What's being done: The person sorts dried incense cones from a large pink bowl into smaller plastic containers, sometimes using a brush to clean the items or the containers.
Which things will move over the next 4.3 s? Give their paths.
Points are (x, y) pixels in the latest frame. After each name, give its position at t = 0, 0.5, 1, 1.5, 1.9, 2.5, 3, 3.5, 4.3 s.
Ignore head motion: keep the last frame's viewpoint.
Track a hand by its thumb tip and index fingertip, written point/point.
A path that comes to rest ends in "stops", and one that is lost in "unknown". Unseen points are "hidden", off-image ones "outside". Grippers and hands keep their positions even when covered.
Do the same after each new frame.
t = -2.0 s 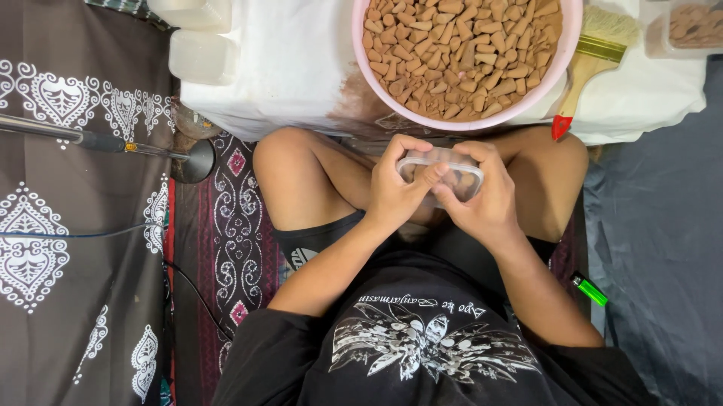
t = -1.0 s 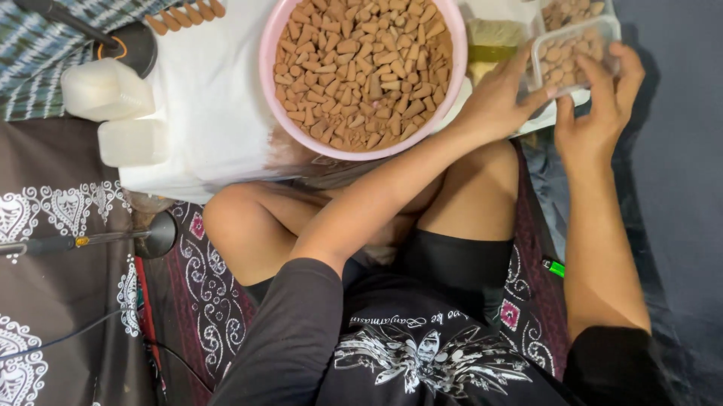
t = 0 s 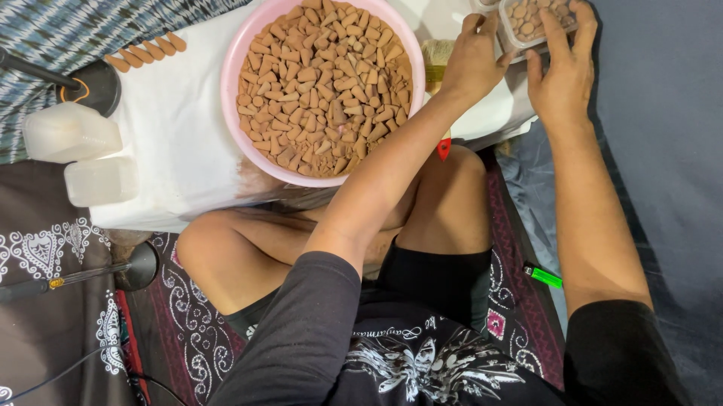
large pink bowl: (323, 88) (323, 88) (305, 96) (290, 110) stops
pile of brown incense cones: (324, 90) (324, 90) (306, 100) (281, 118) (283, 118) (287, 116) (281, 116) stops
left hand: (512, 51)/(499, 11) (342, 102)/(357, 98) (218, 149)/(204, 124) (178, 161)/(190, 150) (184, 162)/(199, 158) (178, 160)/(198, 156) stops
right hand: (533, 51)/(542, 11) (453, 107)/(447, 87) (389, 113)/(390, 79) (248, 130)/(246, 98) (233, 154)/(216, 130) (233, 139)/(233, 125) (257, 128)/(257, 101) (219, 162)/(207, 147) (261, 138)/(257, 127)

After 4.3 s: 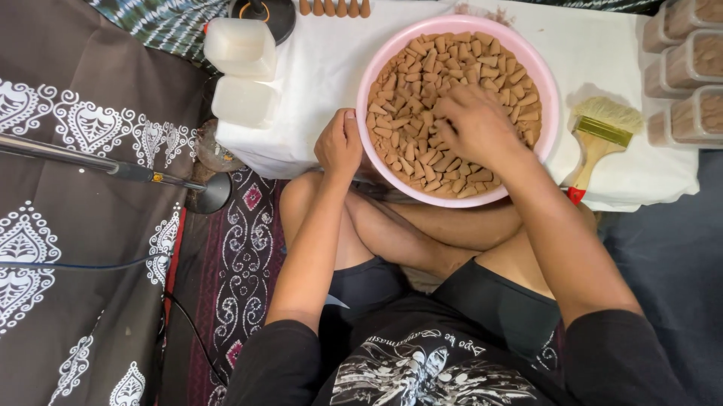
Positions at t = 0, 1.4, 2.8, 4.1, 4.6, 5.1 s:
left hand: (348, 113)/(355, 119) (481, 135)/(487, 127) (446, 137)/(451, 89) (365, 109)/(376, 89) stops
right hand: (438, 126)/(440, 115) (540, 148)/(530, 122) (535, 145)/(527, 126) (459, 108)/(465, 66) (421, 102)/(415, 77) (429, 162)/(430, 135)

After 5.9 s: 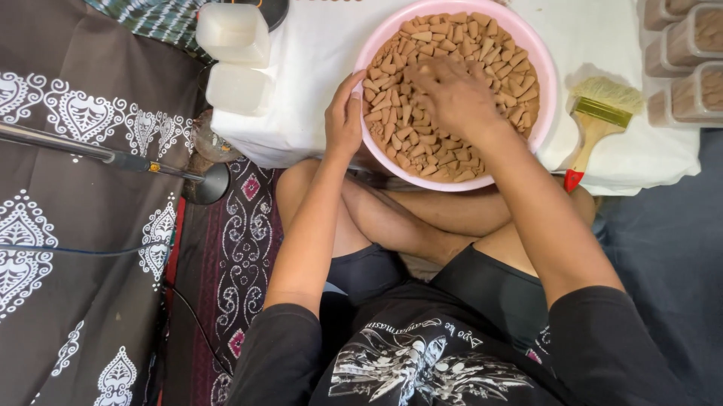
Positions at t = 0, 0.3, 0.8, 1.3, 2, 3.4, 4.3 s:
left hand: (354, 95)/(365, 74) (354, 87)/(344, 58) (478, 102)/(488, 64) (480, 134)/(496, 93) (381, 99)/(388, 65) (398, 110)/(410, 75) (501, 111)/(512, 89)
right hand: (415, 95)/(407, 67) (497, 104)/(499, 71) (533, 102)/(527, 80) (526, 102)/(525, 82) (433, 84)/(444, 46) (429, 126)/(419, 102) (522, 128)/(510, 112)

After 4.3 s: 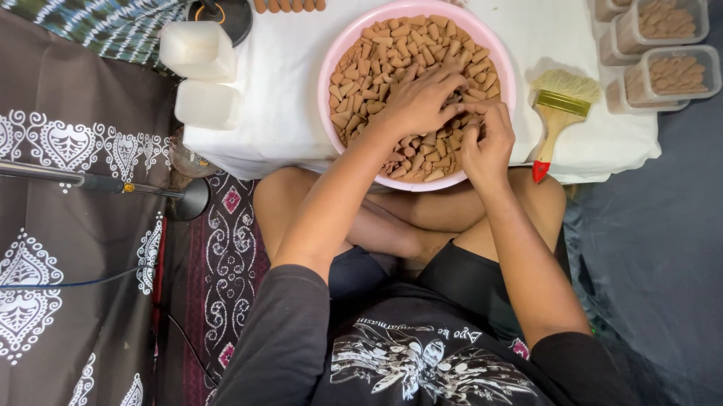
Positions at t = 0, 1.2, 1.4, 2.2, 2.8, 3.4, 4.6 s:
left hand: (462, 108)/(470, 86) (332, 113)/(346, 71) (338, 113)/(348, 76) (336, 112)/(353, 85) (337, 112)/(353, 86) (338, 107)/(350, 84) (465, 151)/(464, 110)
right hand: (480, 123)/(468, 109) (362, 125)/(352, 92) (375, 108)/(364, 79) (388, 117)/(385, 89) (377, 80)/(379, 50) (360, 154)/(350, 114) (486, 92)/(481, 72)

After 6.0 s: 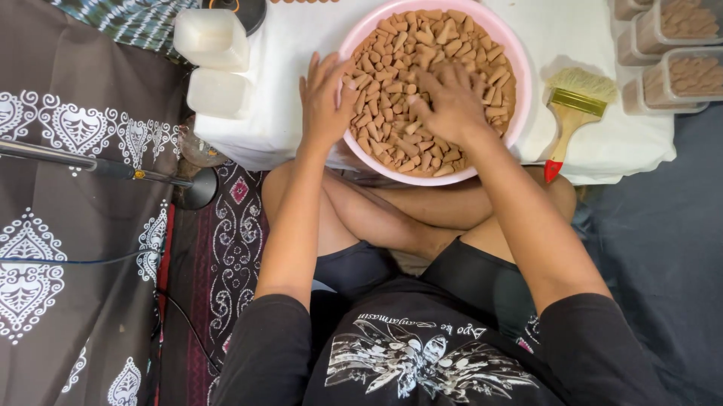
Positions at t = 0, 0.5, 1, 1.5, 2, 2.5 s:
left hand: (350, 83)/(353, 63) (326, 88)/(336, 68) (327, 88)/(333, 67) (386, 72)/(385, 43) (467, 106)/(468, 72) (463, 130)/(473, 87)
right hand: (409, 95)/(414, 68) (393, 97)/(387, 66) (395, 100)/(391, 65) (476, 106)/(464, 76) (502, 104)/(487, 86) (494, 102)/(484, 86)

